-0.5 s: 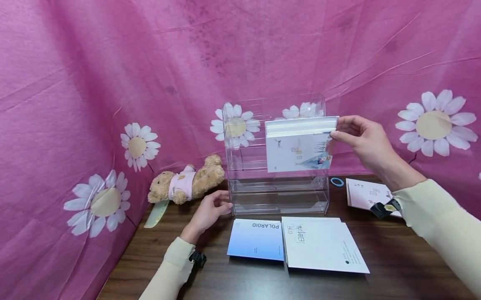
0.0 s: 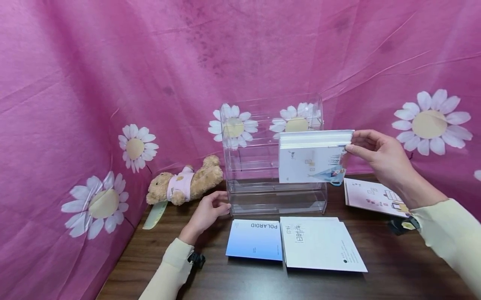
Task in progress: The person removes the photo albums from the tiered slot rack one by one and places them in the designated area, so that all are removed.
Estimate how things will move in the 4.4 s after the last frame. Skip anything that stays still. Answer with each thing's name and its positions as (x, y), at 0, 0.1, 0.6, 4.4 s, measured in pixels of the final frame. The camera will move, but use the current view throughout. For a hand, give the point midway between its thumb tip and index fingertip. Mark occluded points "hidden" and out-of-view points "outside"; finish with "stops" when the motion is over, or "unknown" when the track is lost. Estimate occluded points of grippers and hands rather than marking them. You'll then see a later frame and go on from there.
white photo album with blue castle cover: (313, 159) (318, 161) (339, 171) hidden
right hand: (355, 143) (360, 146) (386, 159) unknown

